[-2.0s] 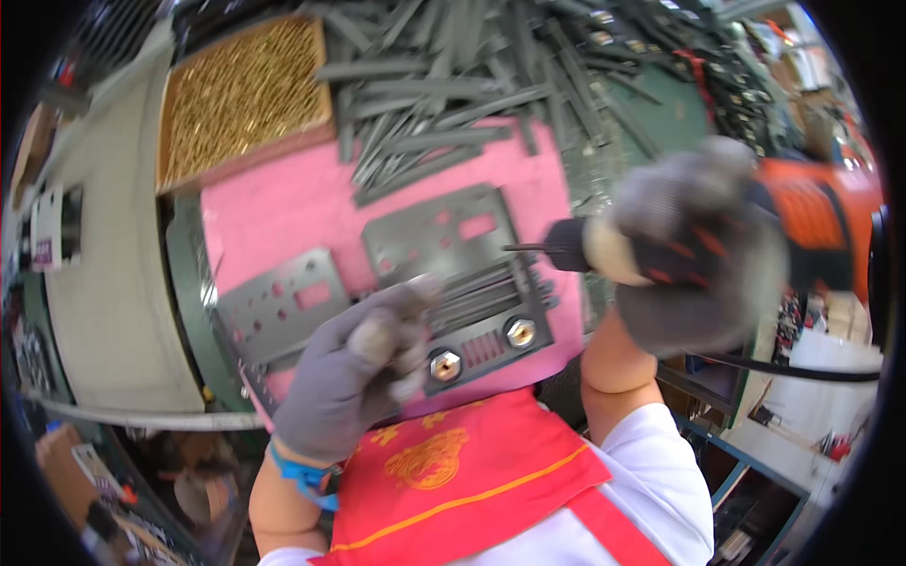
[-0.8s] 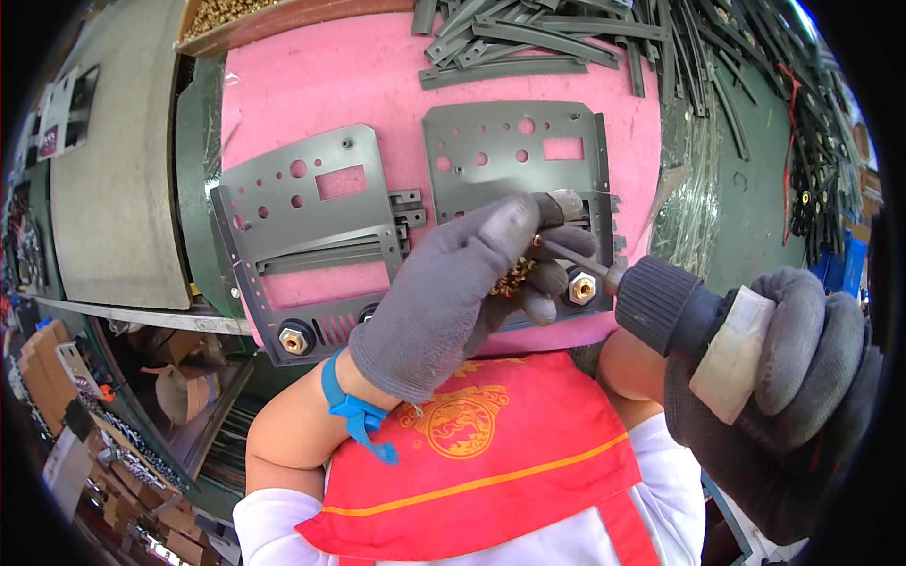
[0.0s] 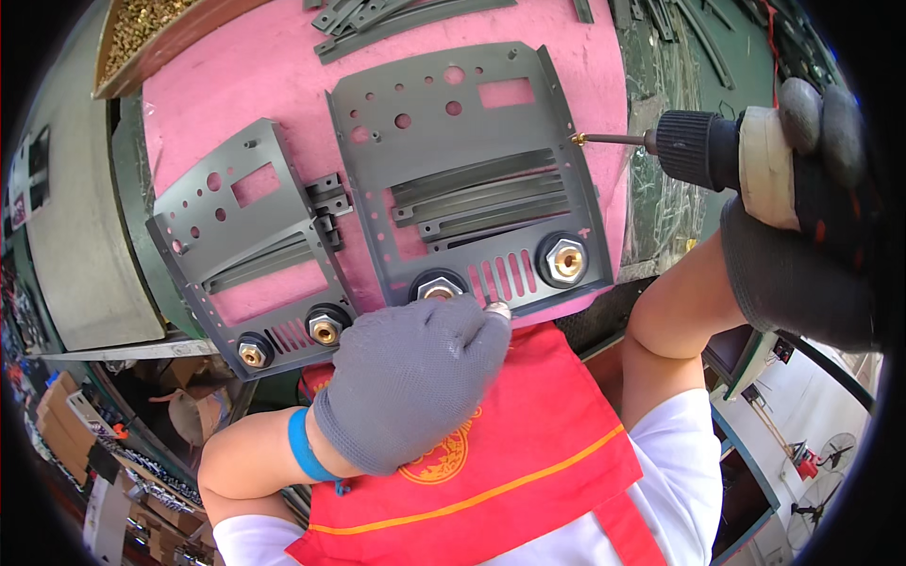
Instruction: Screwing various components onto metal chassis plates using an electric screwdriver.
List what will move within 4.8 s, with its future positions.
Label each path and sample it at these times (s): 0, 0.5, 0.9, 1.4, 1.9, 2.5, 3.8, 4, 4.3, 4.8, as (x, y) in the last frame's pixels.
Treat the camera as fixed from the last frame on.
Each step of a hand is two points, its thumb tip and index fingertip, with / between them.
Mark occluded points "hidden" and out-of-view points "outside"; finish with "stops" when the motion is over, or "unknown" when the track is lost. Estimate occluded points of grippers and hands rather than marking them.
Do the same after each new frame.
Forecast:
orange and black electric screwdriver: (750, 156) (730, 141) (720, 133) (705, 112) (709, 140) (767, 257) (725, 181) (727, 184) (720, 167) (766, 227)
gray metal chassis plate: (470, 177) (484, 178) (486, 179) (495, 188) (491, 188) (483, 168) (481, 183) (481, 183) (480, 188) (480, 192)
brass screw: (578, 139) (590, 150) (584, 145) (587, 151) (589, 156) (576, 161) stops
brass screw: hidden hidden hidden hidden hidden hidden (579, 176) (579, 177) (576, 182) (593, 188)
left hand: (481, 343)/(495, 321) (501, 335)/(508, 317) (507, 335)/(510, 315) (513, 163)/(506, 112) (517, 159)/(517, 107) (529, 174)/(533, 160) (483, 331)/(494, 306) (494, 321)/(498, 310) (479, 331)/(486, 310) (545, 289)/(548, 255)
right hand: (789, 253)/(782, 267) (788, 242)/(783, 259) (784, 233)/(781, 248) (791, 209)/(788, 226) (794, 220)/(791, 237) (801, 336)/(787, 351) (788, 321)/(778, 331) (787, 322)/(778, 330) (801, 291)/(791, 297) (813, 303)/(804, 307)

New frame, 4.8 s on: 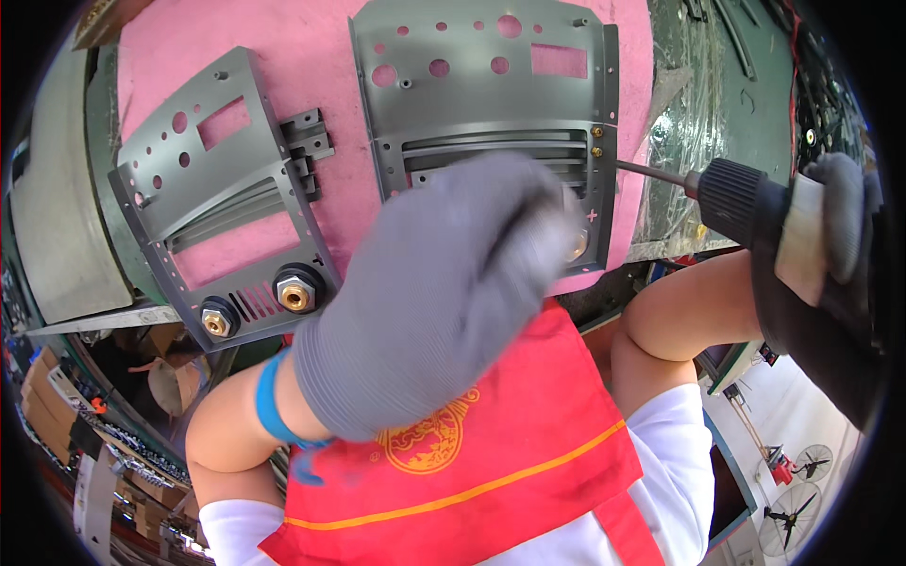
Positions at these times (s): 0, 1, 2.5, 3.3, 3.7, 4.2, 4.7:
orange and black electric screwdriver: (786, 226) (798, 272) (765, 214) (744, 228) (775, 261) (815, 269) (806, 274)
gray metal chassis plate: (493, 137) (493, 137) (511, 140) (516, 144) (523, 122) stops
left hand: (564, 259)/(567, 219) (546, 91)/(603, 161) (500, 309)/(531, 273) (508, 306)/(531, 283) (554, 143)/(576, 147) (556, 86)/(573, 132) (550, 75)/(593, 168)
right hand: (825, 313)/(817, 316) (784, 453)/(772, 452) (814, 367)/(809, 351) (816, 322)/(809, 299) (813, 412)/(815, 384) (797, 463)/(813, 415) (767, 512)/(793, 462)

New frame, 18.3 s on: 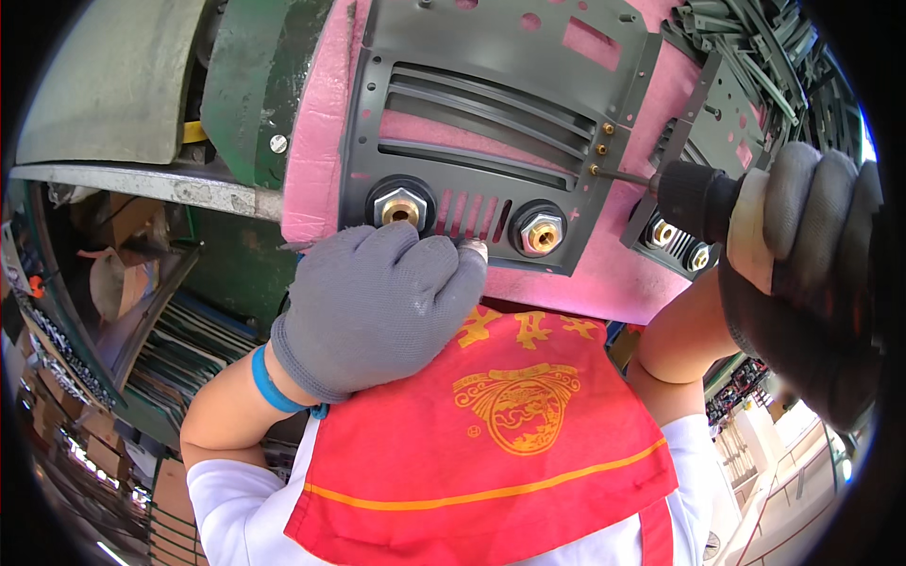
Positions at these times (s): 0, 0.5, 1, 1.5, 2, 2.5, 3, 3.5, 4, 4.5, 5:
orange and black electric screwdriver: hidden hidden (787, 283) (789, 294) (771, 273) (741, 264) (700, 295) (796, 318) (843, 313) (834, 296) (820, 281)
gray metal chassis plate: (488, 120) (504, 82) (504, 82) (504, 82) (488, 111) (469, 117) (491, 137) (502, 94) stops
handful of brass screws: hidden hidden (517, 185) hidden hidden hidden hidden (467, 175) (522, 181) hidden hidden
brass screw: hidden hidden hidden hidden (620, 189) (587, 192) (571, 221) stops
left hand: (434, 284)/(470, 247) (583, 108)/(599, 120) (584, 62)/(609, 117) (585, 64)/(625, 151) (427, 283)/(445, 243) (423, 285)/(447, 252) (412, 295)/(441, 261) (510, 212)/(540, 164) (582, 82)/(605, 112) (588, 72)/(620, 142) (445, 162)/(470, 181)

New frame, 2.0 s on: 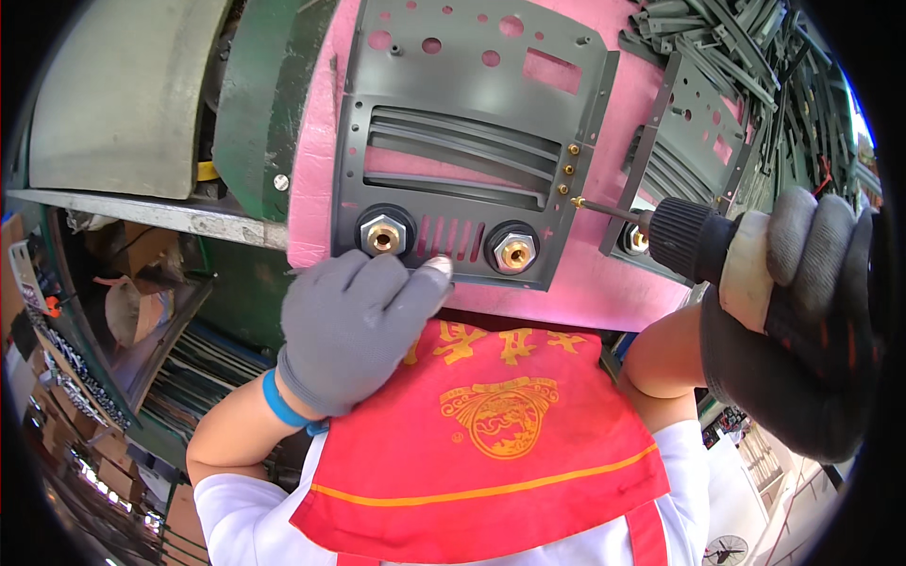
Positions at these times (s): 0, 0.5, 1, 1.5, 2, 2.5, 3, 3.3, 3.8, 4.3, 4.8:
orange and black electric screwdriver: (739, 260) (684, 251) (664, 291) (781, 304) (811, 282) (803, 268) (795, 259) (777, 240) (745, 162) (682, 152) (609, 137)
gray metal chassis plate: (467, 141) (451, 148) (471, 166) (469, 127) (469, 127) (469, 127) (469, 127) (480, 155) (582, 130) (576, 132) (575, 133)
handful of brass screws: hidden hidden hidden (442, 203) (494, 204) hidden hidden hidden hidden hidden hidden
brass screw: (562, 190) (562, 190) (562, 190) (562, 190) (562, 190) (562, 190) (562, 190) (563, 215) hidden hidden hidden
brass screw: (578, 201) (544, 207) (543, 236) (548, 232) (548, 232) (548, 232) (548, 232) (556, 232) hidden hidden hidden
brass screw: hidden hidden hidden hidden hidden hidden (565, 143) (554, 140) (503, 107) (467, 142) hidden
left hand: (421, 303)/(434, 265) (418, 306)/(437, 274) (409, 315)/(433, 283) (480, 232)/(508, 186) (536, 107)/(569, 131) (537, 97)/(583, 157) (410, 194)/(445, 208) (361, 236)/(341, 148) (478, 176)/(471, 100) (480, 183)/(466, 147) (483, 181)/(475, 151)

